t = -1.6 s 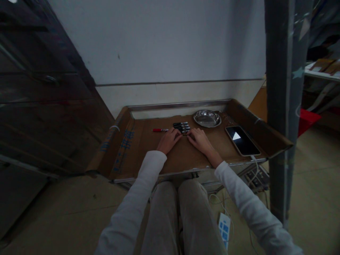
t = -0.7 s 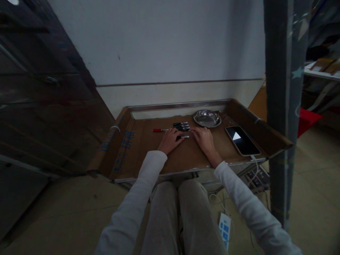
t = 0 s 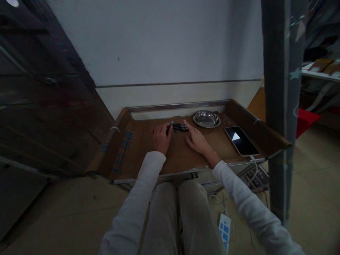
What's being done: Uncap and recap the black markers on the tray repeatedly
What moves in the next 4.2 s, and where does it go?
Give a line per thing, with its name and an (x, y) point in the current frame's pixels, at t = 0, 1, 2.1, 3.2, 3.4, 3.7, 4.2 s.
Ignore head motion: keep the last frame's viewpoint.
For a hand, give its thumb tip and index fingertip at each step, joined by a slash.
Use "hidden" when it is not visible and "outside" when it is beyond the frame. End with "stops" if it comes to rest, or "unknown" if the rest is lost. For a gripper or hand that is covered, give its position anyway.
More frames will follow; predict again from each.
black marker: (169, 128) (164, 131) (160, 133) stops
left hand: (172, 129)/(171, 125) (166, 133)/(166, 130) (178, 133)/(179, 132) (180, 135)/(184, 130) (182, 136)/(184, 129) (184, 136)/(183, 134) (176, 131)/(176, 128)
right hand: (188, 137)/(185, 122) (192, 135)/(187, 129) (189, 133)/(189, 131) (187, 133)/(184, 133) (191, 130)/(188, 130) (192, 130)/(189, 130) (186, 136)/(182, 122)

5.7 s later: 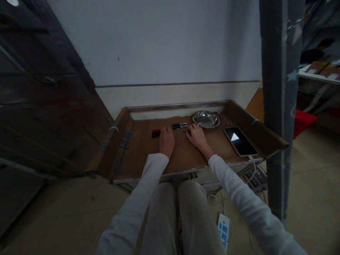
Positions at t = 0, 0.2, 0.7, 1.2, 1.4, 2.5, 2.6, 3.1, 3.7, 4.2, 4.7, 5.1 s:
black marker: (180, 127) (180, 127) (180, 127) (182, 127) (183, 128) (181, 128) (180, 128) (167, 134) (164, 135) stops
left hand: (172, 133)/(173, 131) (176, 133)/(178, 130) (181, 132)/(181, 129) (181, 132)/(181, 131) (182, 131)/(183, 130) (181, 131)/(181, 128) (179, 130)/(180, 128) (167, 136)/(168, 134) (166, 137)/(167, 134) (173, 135)/(173, 131) (179, 129)/(180, 128) (179, 129)/(180, 129)
right hand: (188, 132)/(188, 131) (188, 132)/(188, 130) (189, 131)/(188, 130) (188, 131)/(187, 131) (187, 132)/(185, 131) (188, 133)/(185, 119) (188, 134)/(185, 119) (189, 130)/(185, 125) (189, 130)/(187, 128) stops

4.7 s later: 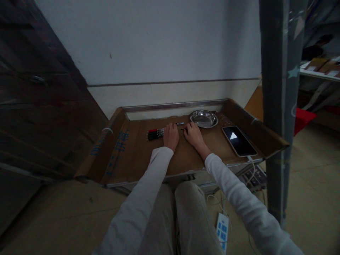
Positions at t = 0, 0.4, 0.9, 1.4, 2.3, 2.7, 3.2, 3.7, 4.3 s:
black marker: (177, 124) (177, 124) (178, 125) (180, 127) (180, 127) (165, 132) (159, 139) (153, 142) (156, 147)
left hand: (175, 129)/(177, 128) (176, 130)/(177, 129) (177, 129)/(180, 128) (181, 131)/(181, 125) (179, 130)/(180, 126) (170, 135)/(170, 131) (161, 140)/(163, 137) (169, 140)/(171, 137) (177, 144)/(180, 145)
right hand: (186, 130)/(186, 128) (185, 130)/(185, 129) (184, 130)/(182, 128) (185, 129)/(184, 128) (187, 131)/(185, 121) (184, 135)/(183, 122) (186, 138)/(183, 133) (188, 140)/(184, 135) (188, 141)/(183, 136)

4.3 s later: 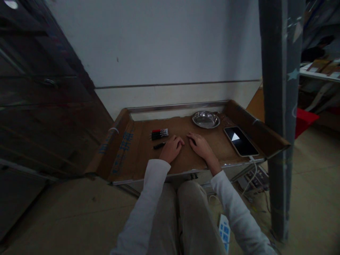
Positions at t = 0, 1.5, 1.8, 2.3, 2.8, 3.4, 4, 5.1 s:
black marker: (160, 146) (177, 121) (176, 120) (176, 125) (178, 128) stops
left hand: (180, 144)/(183, 145) (180, 124)/(177, 116) (175, 119)/(172, 113) (175, 125)/(174, 124) (178, 129)/(178, 127) (178, 131)/(177, 130) (177, 130)/(175, 128) (164, 142)/(163, 140)
right hand: (191, 140)/(186, 136) (185, 125)/(181, 125) (186, 124)/(183, 123) (184, 127)/(184, 125) (182, 132)/(180, 132) (186, 132)/(185, 131) (186, 129)/(182, 126) (180, 130)/(178, 131)

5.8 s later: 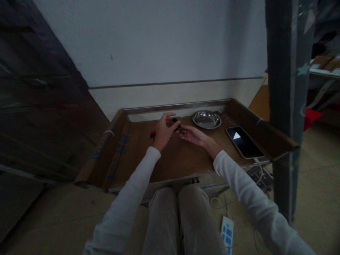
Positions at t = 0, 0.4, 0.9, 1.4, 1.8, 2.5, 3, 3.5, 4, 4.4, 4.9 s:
black marker: (154, 138) (154, 138) (154, 138) (154, 138) (154, 138) (154, 138) (164, 136) (166, 135) (177, 135) (178, 129) (175, 128)
black marker: (176, 125) (172, 123) (180, 135) (178, 133) (179, 132) stops
left hand: (179, 123)/(175, 116) (168, 119)/(167, 117) (180, 133)/(177, 133) (177, 132)/(175, 130) (175, 132)/(175, 131) (177, 134)/(176, 132) (169, 133)/(168, 131) (171, 134)/(171, 133) (180, 137)/(176, 129) (176, 131)/(172, 123) (173, 128)/(169, 123)
right hand: (182, 127)/(178, 128) (183, 127)/(180, 124) (188, 124)/(187, 122) (183, 135)/(177, 133) (183, 136)/(182, 135) (185, 134)/(184, 133) (188, 132)/(187, 129) (188, 132)/(184, 132) (180, 132)/(180, 133) (184, 129)/(184, 129) (185, 129)/(183, 127)

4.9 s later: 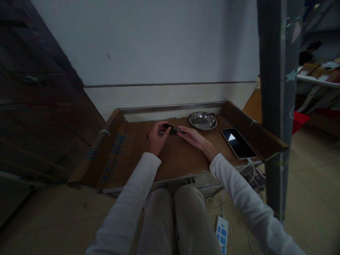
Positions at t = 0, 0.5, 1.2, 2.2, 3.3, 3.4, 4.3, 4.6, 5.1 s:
black marker: (151, 135) (151, 135) (151, 135) (151, 135) (151, 135) (151, 135) (154, 134) (156, 134) (174, 134)
black marker: (172, 128) (175, 130) (176, 133) (179, 134) (178, 135) (178, 135) (177, 135) (177, 135) hidden
left hand: (170, 129)/(166, 123) (174, 133)/(170, 130) (178, 134)/(178, 132) (175, 137)/(177, 135) (175, 138)/(175, 138) (175, 138)/(175, 138) (156, 137)/(155, 134) (158, 137)/(156, 136) (179, 140)/(179, 132)
right hand: (181, 129)/(179, 127) (188, 125)/(187, 122) (189, 122)/(181, 122) (186, 139)/(178, 132) (190, 135)/(185, 133) (189, 136)/(184, 134) (189, 137)/(185, 137) (187, 136)/(182, 132) (182, 136)/(179, 135)

